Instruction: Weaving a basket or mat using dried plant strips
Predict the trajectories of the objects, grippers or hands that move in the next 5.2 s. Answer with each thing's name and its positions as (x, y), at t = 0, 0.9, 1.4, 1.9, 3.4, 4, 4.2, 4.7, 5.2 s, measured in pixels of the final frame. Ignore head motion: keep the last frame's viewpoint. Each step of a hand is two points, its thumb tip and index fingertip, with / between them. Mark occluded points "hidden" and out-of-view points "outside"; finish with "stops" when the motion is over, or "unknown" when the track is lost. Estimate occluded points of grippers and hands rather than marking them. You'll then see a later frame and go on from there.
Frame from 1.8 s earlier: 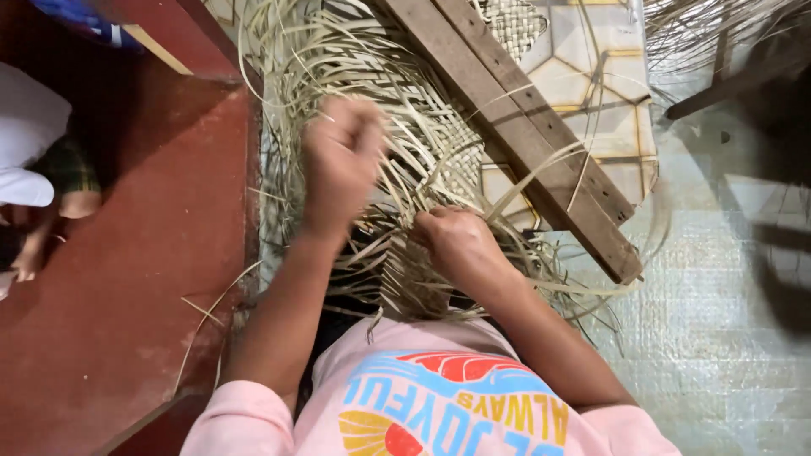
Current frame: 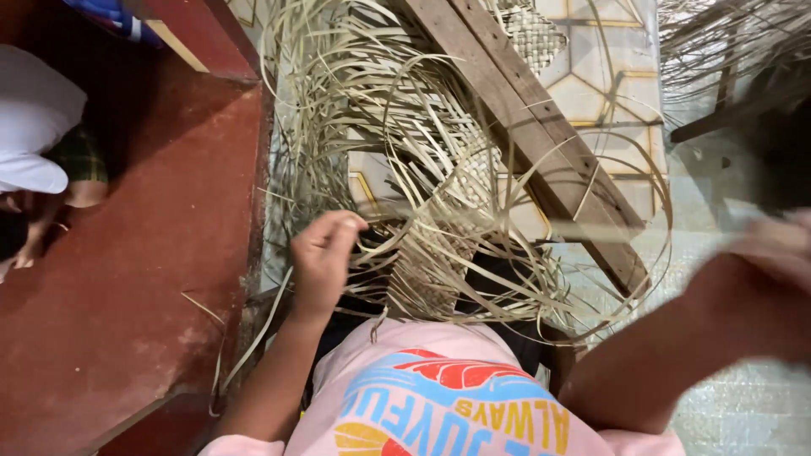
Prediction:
long dried plant strip: (507, 231) (63, 259) (194, 323) hidden (311, 270) (373, 305) (382, 302) (386, 285) (416, 339)
left hand: (354, 223)/(368, 228) (335, 226)/(345, 218) (400, 211)/(401, 216) (296, 204)/(289, 213) (231, 197)/(250, 195) (412, 268)/(409, 251) (408, 270)/(416, 256) (316, 204)/(329, 202) (337, 451)/(364, 446)

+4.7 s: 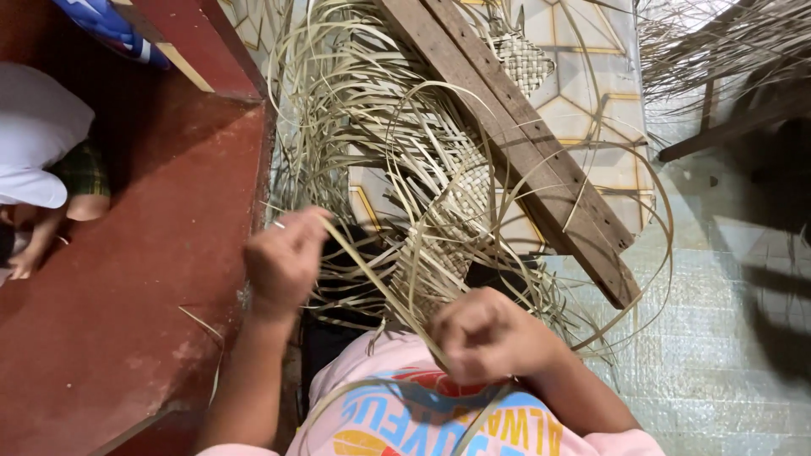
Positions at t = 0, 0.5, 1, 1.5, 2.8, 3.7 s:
long dried plant strip: (387, 294) (416, 342) (419, 350) (402, 264) (366, 193) (399, 229)
left hand: (320, 218)/(331, 216) (341, 446)/(367, 445) (358, 317)/(372, 300) (394, 264)/(403, 261) (309, 170)/(314, 176) (398, 231)/(405, 224)
right hand: (451, 366)/(469, 374) (537, 212)/(549, 201) (484, 229)/(477, 218) (428, 211)/(423, 213) (427, 224)/(423, 221) (427, 231)/(429, 229)

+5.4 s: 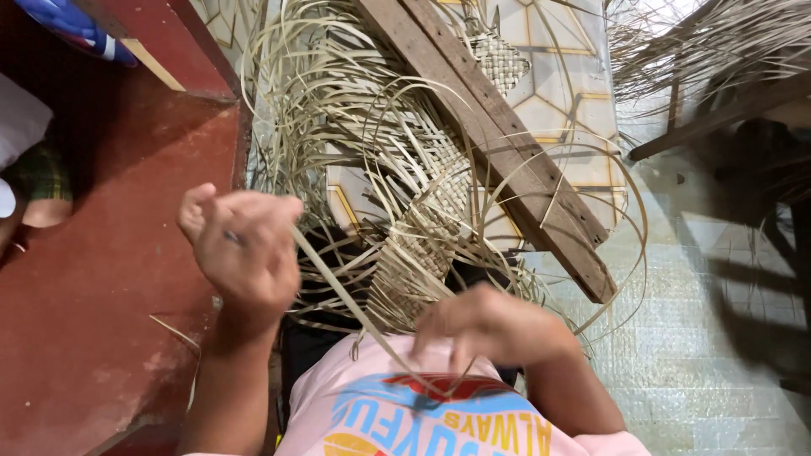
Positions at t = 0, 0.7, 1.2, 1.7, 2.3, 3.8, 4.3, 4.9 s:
long dried plant strip: (355, 308) (376, 324) (422, 335) (289, 293) hidden hidden hidden hidden
left hand: (254, 205)/(275, 215) (283, 197)/(307, 205) (328, 240)/(346, 249) (259, 227)/(290, 193) (389, 231)/(377, 231) (394, 226)/(391, 236) (384, 232)/(386, 231) (384, 238)/(377, 238)
right hand: (453, 370)/(423, 356) (505, 434)/(503, 432) (449, 373)/(445, 373) (421, 273)/(424, 275) (414, 207)/(408, 205) (407, 224)/(419, 230) (404, 218)/(401, 201) (390, 230)/(407, 226)

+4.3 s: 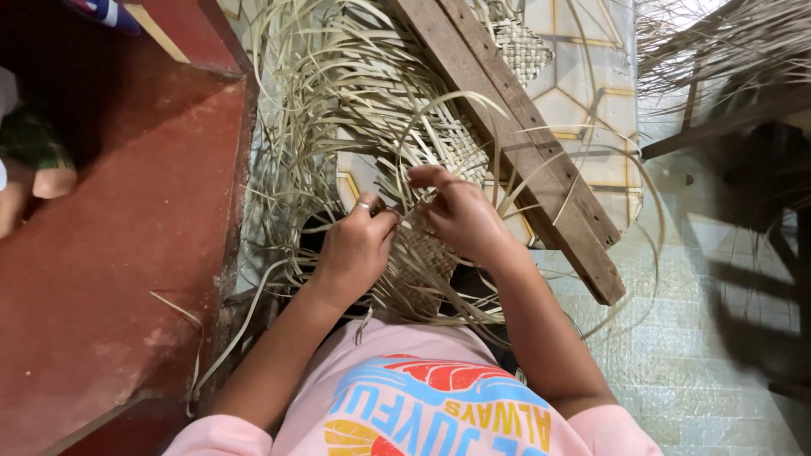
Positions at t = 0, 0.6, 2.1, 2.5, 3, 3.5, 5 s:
left hand: (395, 224)/(396, 224) (394, 231)/(386, 230) (408, 223)/(405, 222) (404, 221)/(396, 229) (411, 217)/(410, 222) (401, 217)/(408, 213) (414, 214)/(409, 213)
right hand: (416, 211)/(413, 193) (401, 223)/(419, 219) (422, 213)/(418, 205) (409, 203)/(412, 199) (427, 237)/(424, 230) (427, 230)/(430, 224) (417, 202)/(419, 194)

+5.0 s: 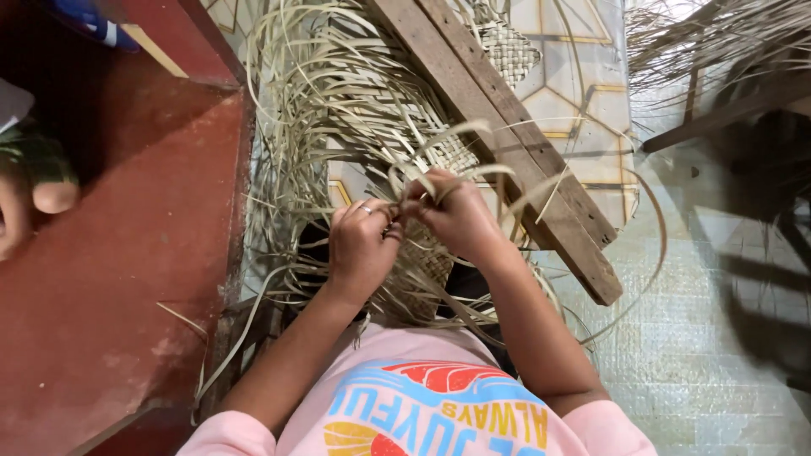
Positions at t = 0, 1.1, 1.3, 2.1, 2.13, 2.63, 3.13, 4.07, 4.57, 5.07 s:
left hand: (402, 221)/(397, 221) (402, 213)/(396, 213) (403, 211)/(400, 213) (405, 214)/(408, 211) (404, 216)/(407, 211) (411, 196)/(409, 202) (345, 61)/(356, 68) (561, 294)/(530, 287) (312, 58)/(334, 71) (402, 208)/(378, 202)
right hand: (402, 210)/(404, 202) (413, 224)/(435, 232) (412, 218)/(423, 233) (421, 177)/(417, 176) (417, 173)/(413, 172) (499, 346)/(485, 287) (456, 278)/(465, 285) (627, 309)/(568, 224) (740, 278)/(759, 276) (470, 252)/(477, 216)

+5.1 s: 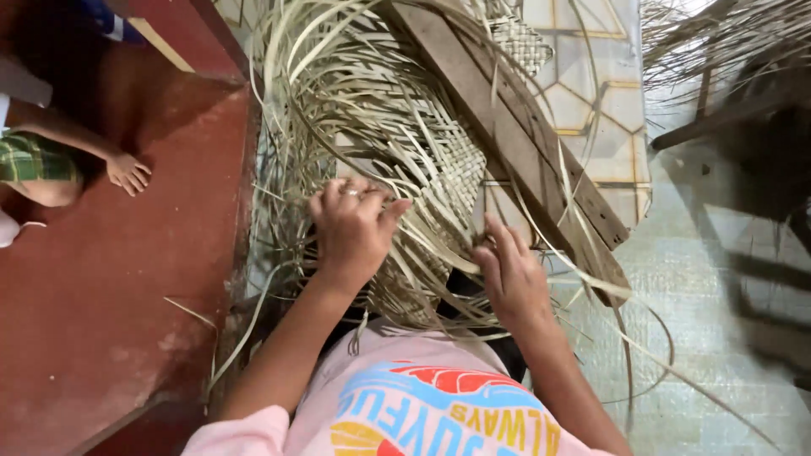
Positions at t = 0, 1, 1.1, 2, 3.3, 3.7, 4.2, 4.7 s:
left hand: (411, 206)/(386, 200) (381, 204)/(367, 185) (363, 209)/(349, 199) (356, 215)/(346, 223) (445, 230)/(407, 184) (432, 206)/(423, 197) (431, 204)/(420, 205) (421, 180)/(416, 187)
right hand: (478, 251)/(486, 214) (544, 238)/(553, 206) (519, 226)/(548, 187) (611, 204)/(628, 205) (522, 213)/(520, 197) (421, 196)/(428, 183) (450, 233)/(439, 184) unknown

